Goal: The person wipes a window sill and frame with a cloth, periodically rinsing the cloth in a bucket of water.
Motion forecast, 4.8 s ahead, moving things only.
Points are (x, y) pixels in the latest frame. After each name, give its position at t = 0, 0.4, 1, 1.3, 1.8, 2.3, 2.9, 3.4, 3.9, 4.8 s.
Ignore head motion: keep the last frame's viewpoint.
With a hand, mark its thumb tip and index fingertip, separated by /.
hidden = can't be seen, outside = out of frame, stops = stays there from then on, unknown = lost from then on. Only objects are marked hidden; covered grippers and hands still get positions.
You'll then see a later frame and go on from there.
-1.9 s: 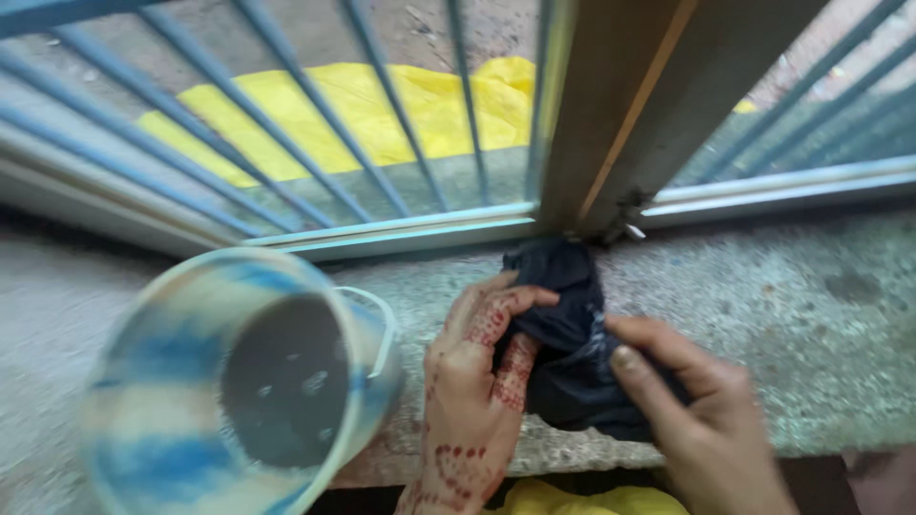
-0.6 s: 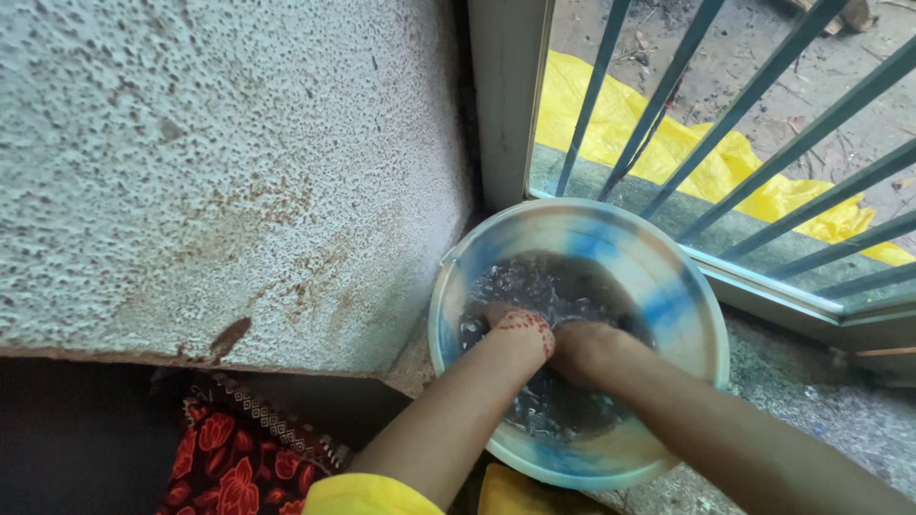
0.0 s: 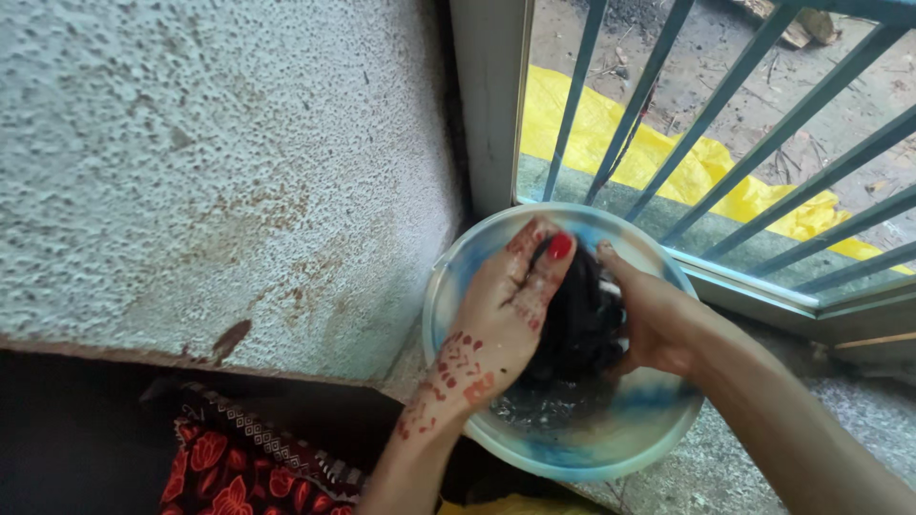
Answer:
dark navy cloth: (575, 318) (638, 269) (585, 292) (574, 292) (597, 297) (566, 310) (544, 332) (550, 346) (914, 361) outside
left hand: (569, 249)/(567, 238) (577, 179)/(616, 173) (508, 228)/(536, 240) (518, 230)/(498, 225) (591, 255)/(562, 231) (520, 257)/(520, 239) (563, 279)/(580, 290) (593, 273)/(600, 295) outside/(895, 263) outside
right hand: (599, 246)/(575, 276) (608, 227)/(571, 254) (622, 224)/(572, 236) (620, 228)/(574, 243) (623, 230)/(554, 249) (603, 259)/(579, 238) (540, 326)/(544, 298) (555, 351)/(573, 327) outside outside

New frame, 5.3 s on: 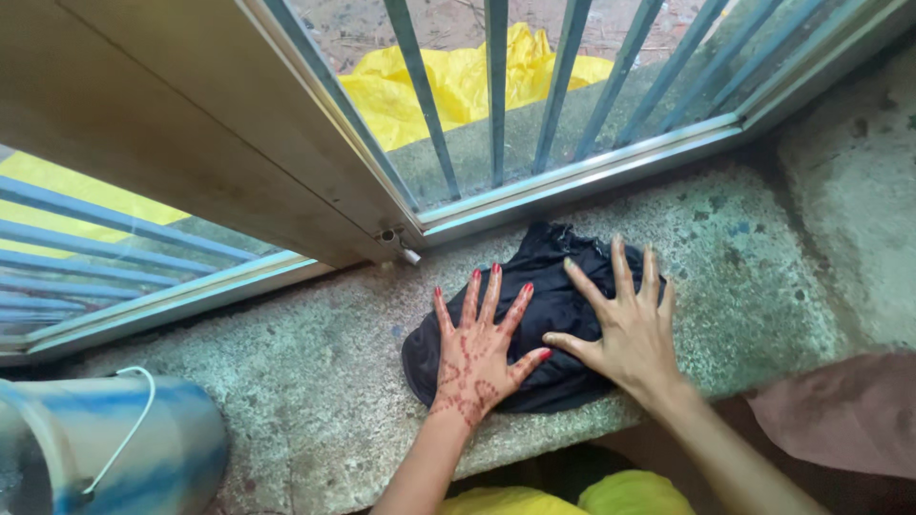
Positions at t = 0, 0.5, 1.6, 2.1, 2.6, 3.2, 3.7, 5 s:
dark navy cloth: (544, 318) (589, 340) (647, 307) (545, 297) (507, 306) (690, 253) (453, 308) (600, 249)
left hand: (545, 351)/(531, 283) (593, 394)/(598, 333) (637, 329)/(656, 283) (522, 338)/(527, 290) (502, 338)/(497, 283) (671, 249)/(677, 230) (441, 340)/(442, 319) (595, 282)/(584, 251)
right hand: (552, 337)/(568, 261) (630, 379)/(625, 339) (695, 336)/(694, 311) (557, 322)/(559, 295) (535, 335)/(521, 301) (693, 257)/(701, 245) (459, 338)/(457, 309) (600, 295)/(600, 250)

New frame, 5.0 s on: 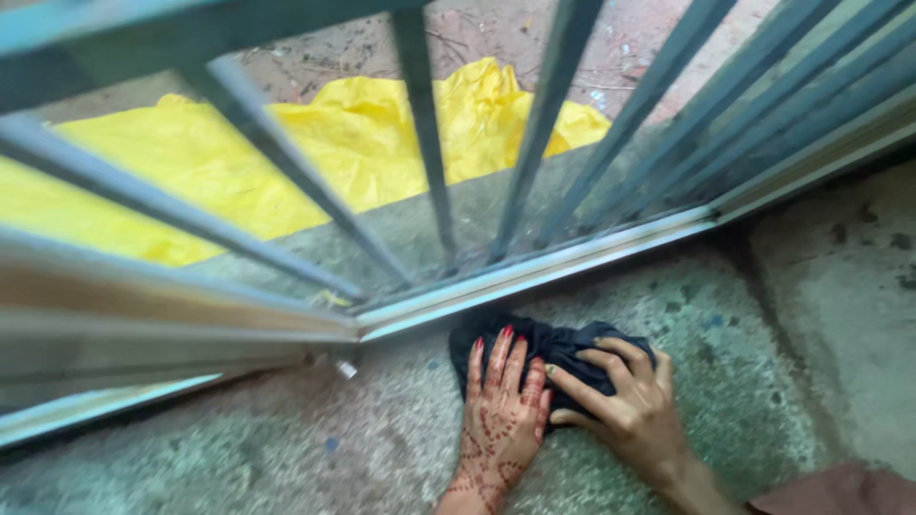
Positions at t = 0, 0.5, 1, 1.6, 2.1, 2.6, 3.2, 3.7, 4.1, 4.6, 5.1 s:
dark navy cloth: (555, 358) (607, 298) (702, 338) (766, 360) (652, 420) (751, 343) (580, 441) outside outside outside outside
left hand: (551, 393)/(539, 356) (612, 325)/(589, 297) (691, 366)/(693, 324) (735, 349)/(759, 318) (639, 456)/(640, 419) (726, 333)/(733, 297) (559, 457)/(557, 413) outside outside outside outside
right hand: (556, 416)/(554, 366) (629, 340)/(623, 294) (702, 390)/(731, 350) (734, 365)/(780, 345) (639, 478)/(673, 455) (726, 352)/(769, 329) (563, 478)/(587, 445) outside/(384, 506) outside outside outside

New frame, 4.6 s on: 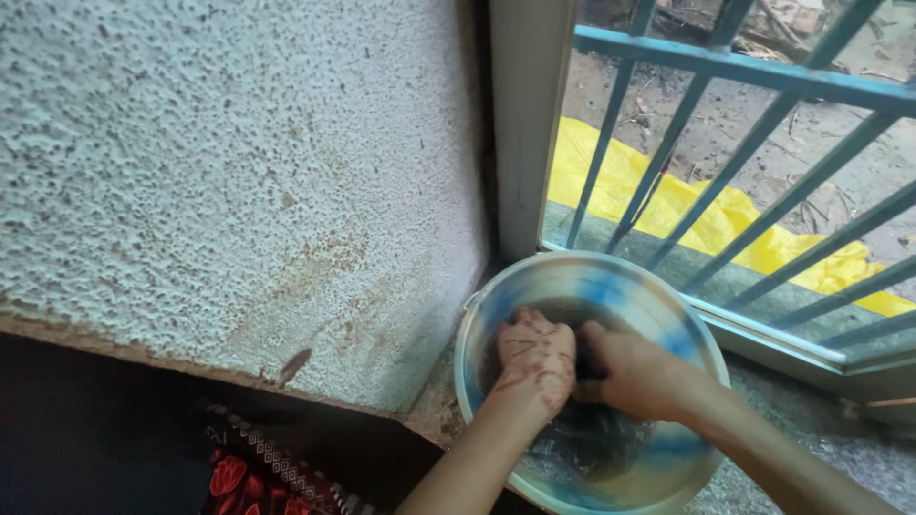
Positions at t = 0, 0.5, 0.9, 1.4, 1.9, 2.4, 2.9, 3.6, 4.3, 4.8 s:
dark navy cloth: (584, 369) (583, 360) (612, 352) (741, 333) (630, 341) (577, 360) (608, 378) (608, 364) (591, 394) (602, 373)
left hand: (561, 361)/(550, 344) (554, 339)/(556, 336) (598, 314)/(620, 314) (695, 364)/(809, 313) (528, 302)/(523, 293) (510, 286)/(516, 285) (567, 317)/(559, 308) (562, 306)/(558, 305) (607, 327)/(618, 353) (609, 281)/(611, 306)
right hand: (582, 394)/(587, 339) (600, 362)/(589, 330) (649, 313)/(618, 332) (660, 310)/(608, 322) (660, 312)/(616, 333) (650, 330)/(600, 360) (641, 304)/(597, 321) (633, 294)/(619, 302) (582, 380)/(613, 389) (618, 349)/(640, 351)

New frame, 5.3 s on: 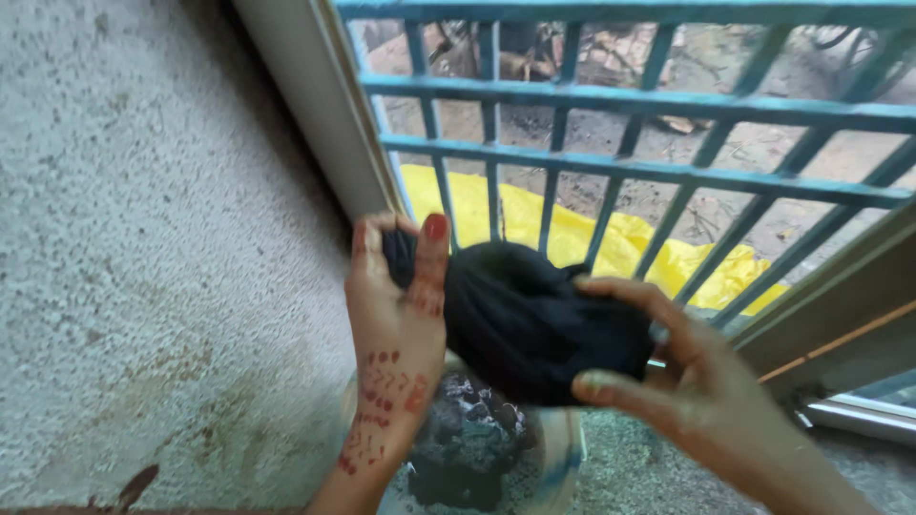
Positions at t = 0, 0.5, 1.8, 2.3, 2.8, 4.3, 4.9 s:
dark navy cloth: (532, 322) outside hidden hidden hidden hidden hidden
left hand: (442, 213)/(426, 239) outside unknown
right hand: (583, 385)/(586, 292) outside unknown

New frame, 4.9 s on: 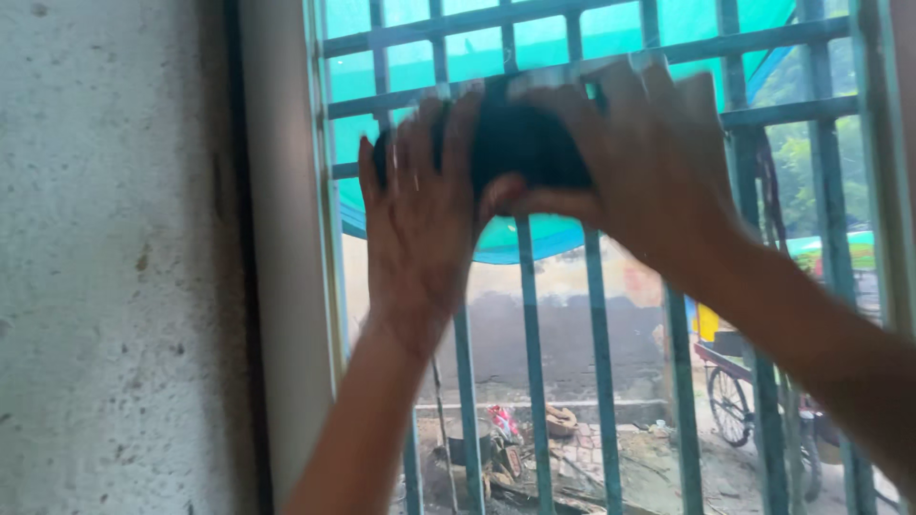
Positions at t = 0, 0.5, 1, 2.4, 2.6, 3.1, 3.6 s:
dark navy cloth: (518, 140) (502, 417) (456, 108) (528, 123) (582, 225) (622, 345) (694, 131)
left hand: (528, 197)/(470, 98) (506, 474)/(459, 386) (459, 140)/(393, 57) (549, 136)/(502, 68) (571, 291)/(525, 217) (633, 410)/(586, 324) unknown
right hand: (518, 216)/(536, 97) (518, 467)/(496, 400) (454, 186)/(472, 70) (528, 225)/(539, 124) (584, 350)/(595, 248) (669, 389)/(651, 322) (690, 174)/(721, 125)

